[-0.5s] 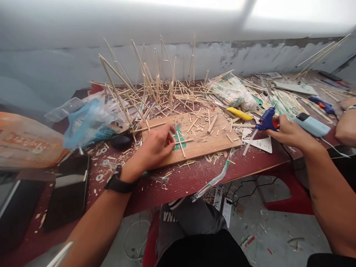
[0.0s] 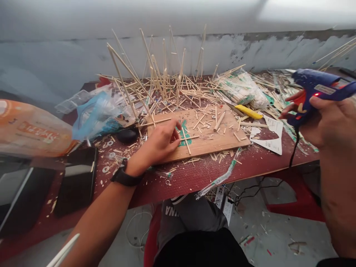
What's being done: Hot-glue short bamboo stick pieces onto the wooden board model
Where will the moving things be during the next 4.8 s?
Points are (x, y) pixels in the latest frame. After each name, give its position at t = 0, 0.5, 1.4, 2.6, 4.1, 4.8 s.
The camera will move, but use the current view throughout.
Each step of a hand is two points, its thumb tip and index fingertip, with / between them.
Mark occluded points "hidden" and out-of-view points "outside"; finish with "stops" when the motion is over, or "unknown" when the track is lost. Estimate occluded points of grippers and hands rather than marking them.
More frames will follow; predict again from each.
blue hot glue gun: (314, 88) (264, 105) (204, 127) (207, 128) (209, 128) (213, 131)
left hand: (179, 139)/(181, 134) (177, 137)/(177, 126) (176, 138)/(180, 127) (177, 138)/(181, 128) (177, 138)/(181, 129) (176, 136)/(179, 126)

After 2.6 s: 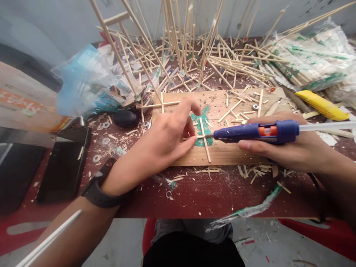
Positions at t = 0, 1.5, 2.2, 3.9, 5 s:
blue hot glue gun: (266, 133) (263, 134) (266, 138) outside outside
bamboo stick cross: (205, 137) (205, 137) (204, 137) (206, 158) (206, 158)
short bamboo stick: (230, 111) (230, 111) (230, 111) hidden (226, 124)
left hand: (192, 134)/(201, 119) (193, 134)/(202, 121) (192, 131)/(199, 117) (177, 117)/(185, 106) (222, 147)/(209, 163)
right hand: (231, 145)/(261, 151) (230, 147)/(259, 151) (242, 158)/(258, 155) unknown

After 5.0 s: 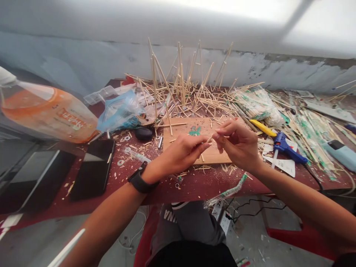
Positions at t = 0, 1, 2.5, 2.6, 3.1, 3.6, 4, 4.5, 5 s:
bamboo stick cross: (202, 156) (202, 156) (199, 146) stops
short bamboo stick: (211, 137) (199, 137) (208, 134) (207, 135) (207, 134) (205, 133) stops
left hand: (210, 145)/(204, 155) (207, 141)/(212, 138) (192, 145)/(199, 138) (192, 145)/(199, 138) (193, 144)/(199, 138) (193, 142)/(195, 134) (192, 144)/(197, 137) stops
right hand: (213, 136)/(220, 140) (209, 136)/(207, 141) (201, 142)/(201, 145) (201, 143)/(201, 146) (200, 142)/(201, 146) (200, 142)/(201, 145) (198, 142)/(203, 146) stops

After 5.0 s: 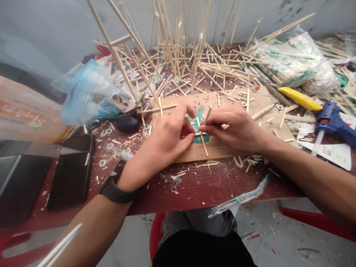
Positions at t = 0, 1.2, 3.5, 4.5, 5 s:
blue hot glue gun: (333, 120) (333, 120) outside (265, 117) (255, 126)
left hand: (191, 133)/(196, 122) (194, 128)/(194, 114) (205, 122)/(196, 97) (205, 122)/(201, 100) (204, 122)/(203, 100)
right hand: (198, 129)/(209, 136) (199, 130)/(206, 131) outside (237, 131)/(248, 130) (232, 139)/(242, 137)

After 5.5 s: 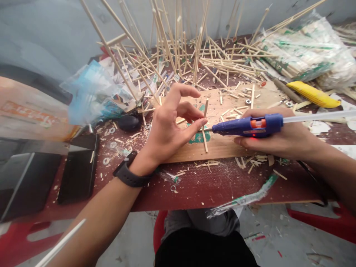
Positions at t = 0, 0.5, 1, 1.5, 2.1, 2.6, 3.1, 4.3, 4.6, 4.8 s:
blue hot glue gun: (256, 127) (255, 127) (263, 124) (283, 115) (259, 128) stops
short bamboo stick: (205, 113) (205, 113) (204, 114) (204, 114) (207, 117) (208, 118) (207, 118) (209, 122) stops
left hand: (204, 121)/(202, 99) (205, 121)/(202, 101) (205, 120)/(204, 97) (204, 121)/(201, 97) (204, 125)/(207, 102) (206, 125)/(209, 103) (205, 125)/(209, 102) (205, 130)/(211, 107) stops
right hand: (233, 139)/(244, 137) (232, 139)/(245, 138) (234, 139)/(250, 136) (241, 136)/(258, 129) (235, 140)/(244, 138) (235, 141)/(244, 139) (236, 140)/(244, 139) (237, 142)/(252, 139) (235, 143)/(247, 139) (235, 142)/(245, 139)

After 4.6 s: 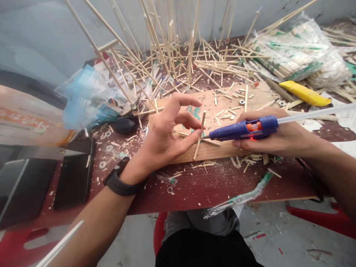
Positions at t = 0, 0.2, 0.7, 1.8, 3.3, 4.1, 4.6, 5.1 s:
blue hot glue gun: (251, 129) (251, 130) (260, 126) (254, 133) (296, 90) (291, 93) (289, 94) (293, 92)
short bamboo stick: (202, 124) (202, 124) (201, 123) (200, 122) (199, 123) (196, 120) (195, 120) (198, 121)
left hand: (199, 131)/(203, 109) (200, 131)/(203, 108) (199, 130)/(200, 106) (198, 130)/(198, 107) (196, 129)/(195, 108) (196, 130)/(193, 107) (195, 131)/(193, 109) (197, 130)/(191, 106)
right hand: (229, 143)/(241, 139) (229, 143)/(239, 139) (234, 142)/(247, 137) (232, 146)/(242, 142) (252, 106)/(271, 104) (251, 109)/(262, 103) (250, 110)/(266, 105) (252, 110)/(268, 104)

